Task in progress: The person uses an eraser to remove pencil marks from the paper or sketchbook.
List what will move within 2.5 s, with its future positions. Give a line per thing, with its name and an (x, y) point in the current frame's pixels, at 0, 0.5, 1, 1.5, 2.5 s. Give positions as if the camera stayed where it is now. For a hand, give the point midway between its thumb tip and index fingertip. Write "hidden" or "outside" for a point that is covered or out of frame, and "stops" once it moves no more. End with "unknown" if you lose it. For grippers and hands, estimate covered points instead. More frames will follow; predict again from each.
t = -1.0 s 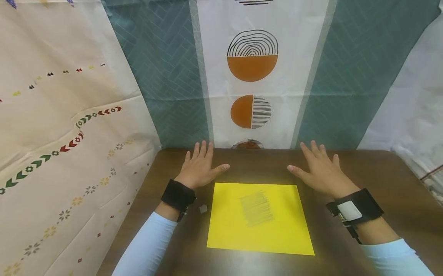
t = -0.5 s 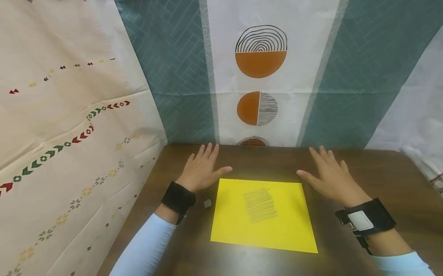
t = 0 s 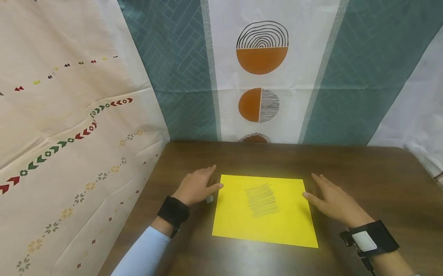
small gray eraser: (210, 199) (210, 198) (224, 191) (238, 188) (270, 181)
left hand: (217, 176) (211, 198) (224, 190) (237, 189) (268, 183)
right hand: (306, 185) (314, 207) (315, 208) (305, 201) (279, 203)

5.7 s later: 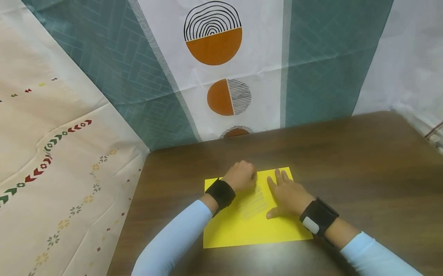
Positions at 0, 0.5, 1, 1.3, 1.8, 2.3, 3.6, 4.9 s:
left hand: (249, 179) (247, 180) (227, 191) (218, 198) (218, 198) (239, 182) (252, 181) (225, 192)

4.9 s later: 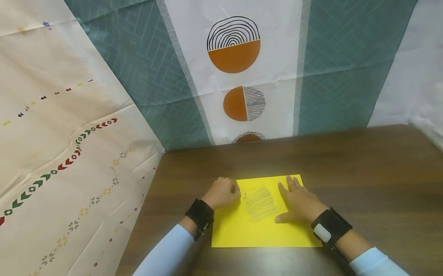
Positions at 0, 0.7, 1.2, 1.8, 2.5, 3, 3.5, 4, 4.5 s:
left hand: (236, 193) (252, 183) (260, 181) (260, 182) (245, 192) (230, 201) (231, 202) (230, 202) (234, 191)
right hand: (275, 203) (275, 203) (276, 203) (275, 202) (276, 200) (276, 201) (282, 207) (282, 221) (282, 222)

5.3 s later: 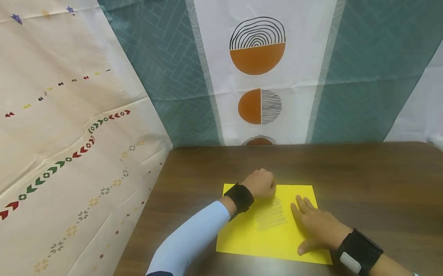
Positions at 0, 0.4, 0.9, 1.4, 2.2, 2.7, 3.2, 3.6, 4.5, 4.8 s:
left hand: (266, 189) (269, 191) (249, 197) (242, 199) (250, 196) (270, 193) (273, 196) (264, 197) (240, 203) (240, 202)

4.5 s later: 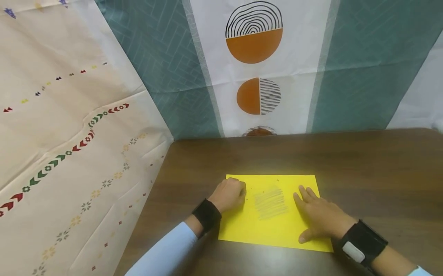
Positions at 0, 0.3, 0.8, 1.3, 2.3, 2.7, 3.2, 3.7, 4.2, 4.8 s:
small gray eraser: hidden hidden (264, 181) (262, 187) hidden hidden hidden (263, 189) (270, 187) (279, 185)
left hand: (239, 194) (239, 194) (262, 186) (250, 195) (248, 197) stops
right hand: (295, 220) (293, 220) (272, 184) (257, 189) unknown

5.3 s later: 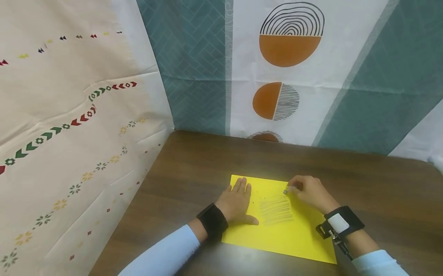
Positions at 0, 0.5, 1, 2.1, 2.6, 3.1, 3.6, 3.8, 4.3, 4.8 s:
small gray eraser: (285, 192) (287, 192) hidden hidden hidden hidden hidden hidden hidden (276, 187)
right hand: (287, 189) (286, 193) (280, 193) (291, 195) (292, 190) (271, 193) (295, 189) (298, 189) (300, 192) (278, 190)

